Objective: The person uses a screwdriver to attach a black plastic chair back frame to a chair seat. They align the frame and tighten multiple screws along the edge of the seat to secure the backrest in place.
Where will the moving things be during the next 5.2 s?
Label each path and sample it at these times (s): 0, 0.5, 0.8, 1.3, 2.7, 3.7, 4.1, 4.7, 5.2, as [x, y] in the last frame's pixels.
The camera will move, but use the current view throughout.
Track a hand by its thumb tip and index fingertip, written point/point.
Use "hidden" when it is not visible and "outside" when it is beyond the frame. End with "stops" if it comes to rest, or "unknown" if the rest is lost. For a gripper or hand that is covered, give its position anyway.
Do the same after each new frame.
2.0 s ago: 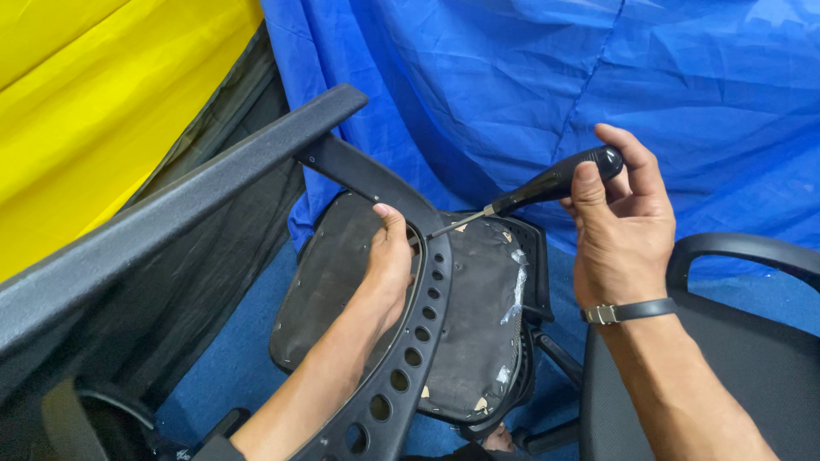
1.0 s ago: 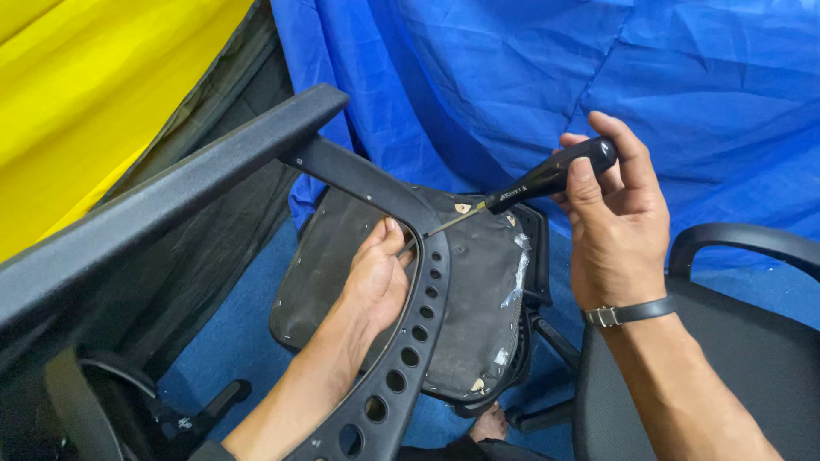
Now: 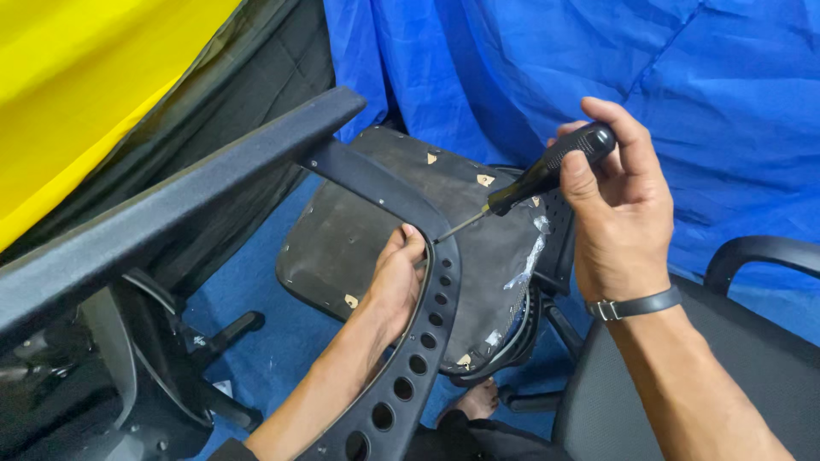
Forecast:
black-handled screwdriver: [532, 182] [541, 177] [546, 179] [539, 195] [511, 219] [542, 196] [543, 167] [537, 139] [528, 132]
black plastic chair back frame with holes: [445, 252] [455, 255] [456, 255] [447, 257] [424, 260] [443, 254] [447, 243] [452, 231] [449, 224]
left hand: [415, 221]/[435, 226] [444, 250]/[457, 237] [447, 253]/[461, 232] [436, 253]/[452, 238] [421, 271]/[430, 248] [442, 265]/[450, 240] [446, 255]/[452, 231] [453, 243]/[456, 220] [449, 236]/[453, 217]
right hand: [565, 160]/[592, 105] [575, 149]/[605, 93] [580, 156]/[623, 94] [583, 184]/[621, 127] [541, 196]/[594, 136] [584, 165]/[625, 109] [579, 135]/[623, 73] [568, 99]/[601, 36] [557, 102]/[594, 30]

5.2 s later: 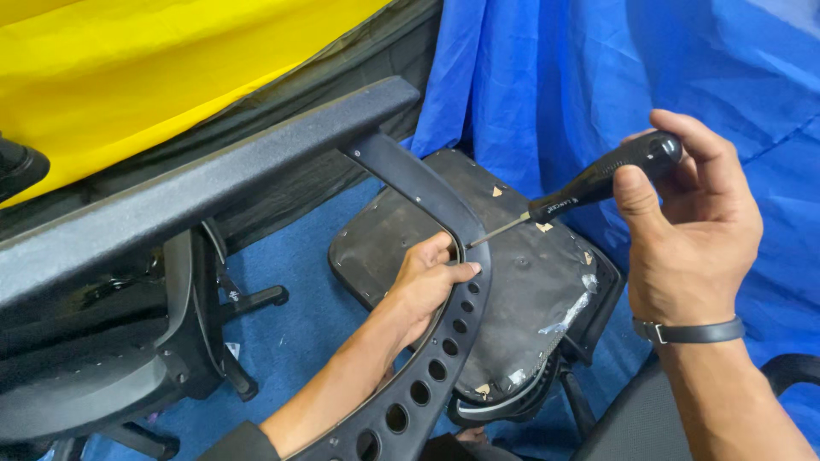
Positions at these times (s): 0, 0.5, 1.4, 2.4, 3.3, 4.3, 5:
black-handled screwdriver: [579, 191] [591, 201] [586, 226] [585, 238] [571, 240] [538, 247] [534, 246]
black plastic chair back frame with holes: [478, 256] [477, 255] [468, 256] [467, 264] [463, 273] [445, 268] [442, 269]
left hand: [475, 267]/[483, 251] [474, 266]/[483, 250] [466, 266]/[474, 243] [464, 274]/[474, 251] [461, 283]/[469, 263] [441, 278]/[453, 260] [439, 279]/[451, 261]
right hand: [613, 172]/[662, 120] [644, 198]/[683, 140] [633, 225]/[686, 177] [654, 244]/[695, 200] [612, 233]/[662, 186] [579, 238]/[631, 203] [592, 249]/[636, 205]

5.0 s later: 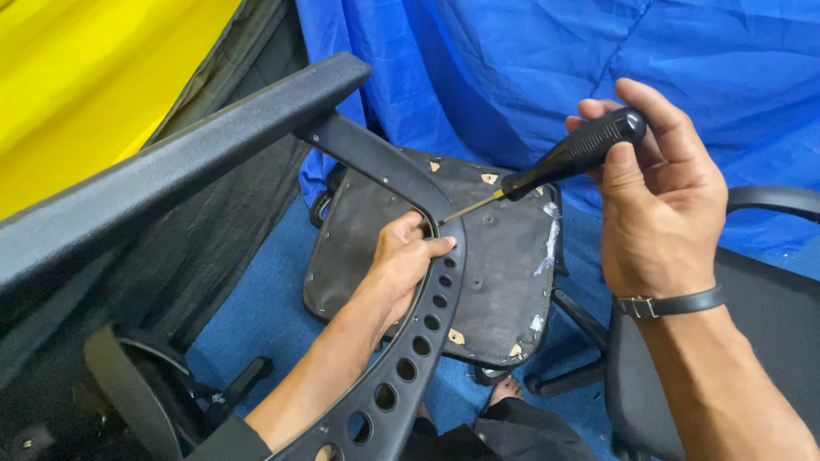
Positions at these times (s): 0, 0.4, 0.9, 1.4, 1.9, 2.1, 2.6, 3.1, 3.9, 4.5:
black-handled screwdriver: [550, 166] [569, 159] [579, 153] [582, 145] [583, 145] [584, 142] [583, 137] [596, 139] [616, 137] [581, 143]
black plastic chair back frame with holes: [451, 232] [465, 229] [469, 223] [470, 217] [473, 216] [472, 215] [473, 215] [481, 211] [494, 211] [472, 217]
left hand: [453, 242]/[455, 222] [467, 240]/[468, 219] [471, 233]/[471, 213] [473, 227]/[471, 209] [475, 226]/[473, 208] [474, 224]/[471, 204] [476, 225]/[475, 204] [484, 221]/[483, 205] [501, 218]/[483, 209] [478, 228]/[440, 213]
right hand: [610, 145]/[628, 91] [622, 128]/[648, 77] [625, 127]/[653, 76] [628, 117]/[661, 57] [626, 117]/[659, 58] [644, 124]/[662, 65] [641, 117]/[656, 57] [661, 114]/[679, 58] [675, 97]/[710, 47] [625, 126]/[654, 68]

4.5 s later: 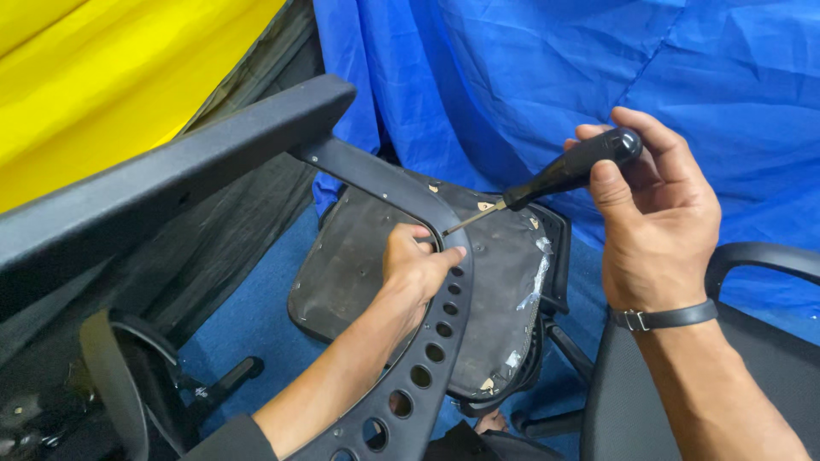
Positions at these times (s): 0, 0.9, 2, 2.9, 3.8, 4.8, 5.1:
black-handled screwdriver: [550, 179] [554, 194] [548, 191] [548, 197] [552, 192] [551, 186] [555, 184]
black plastic chair back frame with holes: [457, 241] [454, 241] [445, 237] [460, 251] [476, 246] [470, 246] [467, 245]
left hand: [461, 252]/[427, 234] [456, 253]/[429, 237] [447, 248]/[424, 231] [460, 261]/[436, 245] [486, 258]/[458, 248] [479, 257]/[456, 252] [476, 256]/[453, 250]
right hand: [591, 166]/[622, 112] [578, 181]/[617, 135] [578, 177]/[613, 127] [576, 178]/[602, 127] [566, 182]/[612, 122] [572, 173]/[612, 107] [589, 175]/[624, 107]

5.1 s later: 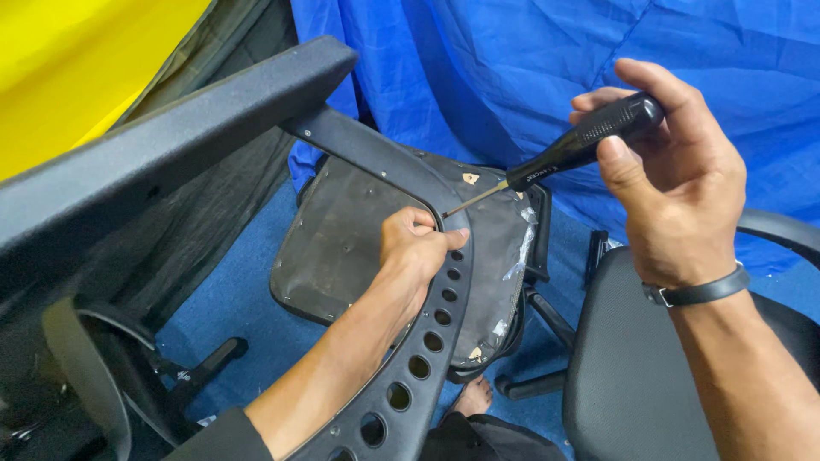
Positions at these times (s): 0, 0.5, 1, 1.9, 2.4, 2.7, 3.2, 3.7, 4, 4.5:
right hand: [594, 145]/[630, 72] [589, 151]/[621, 77] [588, 145]/[625, 68] [584, 139]/[628, 64] [581, 150]/[625, 75] [581, 138]/[624, 62] [583, 131]/[634, 61] [605, 138]/[644, 64] [602, 130]/[643, 62] [608, 130]/[642, 76]

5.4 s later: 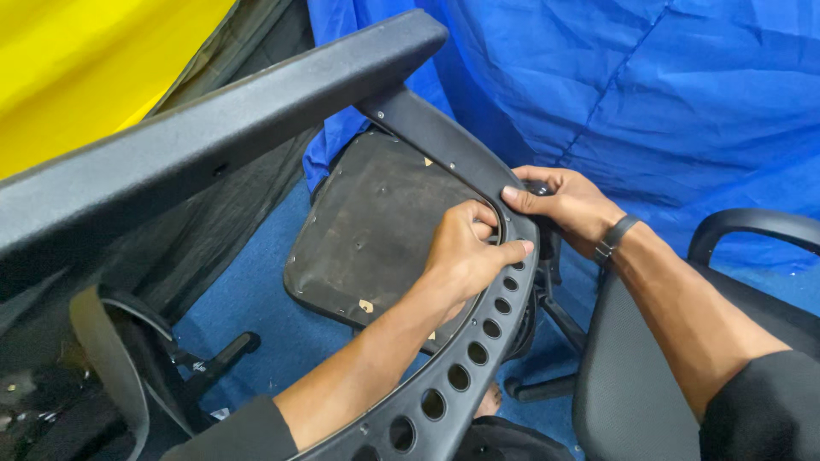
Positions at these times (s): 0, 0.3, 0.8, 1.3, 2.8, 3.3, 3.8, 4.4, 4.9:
black-handled screwdriver: [542, 190] [541, 198] [550, 195] [549, 200] [510, 235] [520, 243] hidden hidden hidden
black plastic chair back frame with holes: [518, 230] [519, 227] [526, 223] [526, 227] [489, 251] [496, 262] [514, 260] [519, 270] [540, 304]
left hand: [527, 248]/[504, 230] [518, 229]/[488, 234] [525, 217]/[511, 225] [538, 239]/[500, 226] [487, 251]/[444, 216] [494, 264]/[448, 240] [482, 230]/[473, 216] [470, 217]/[441, 210] [497, 255]/[464, 214]
right hand: [504, 194]/[495, 192] [511, 190]/[500, 187] [520, 180]/[515, 181] [518, 182]/[515, 186] [480, 219]/[479, 228] [487, 228]/[487, 242] [512, 227]/[503, 241] [516, 236]/[505, 251] [521, 244]/[511, 255]

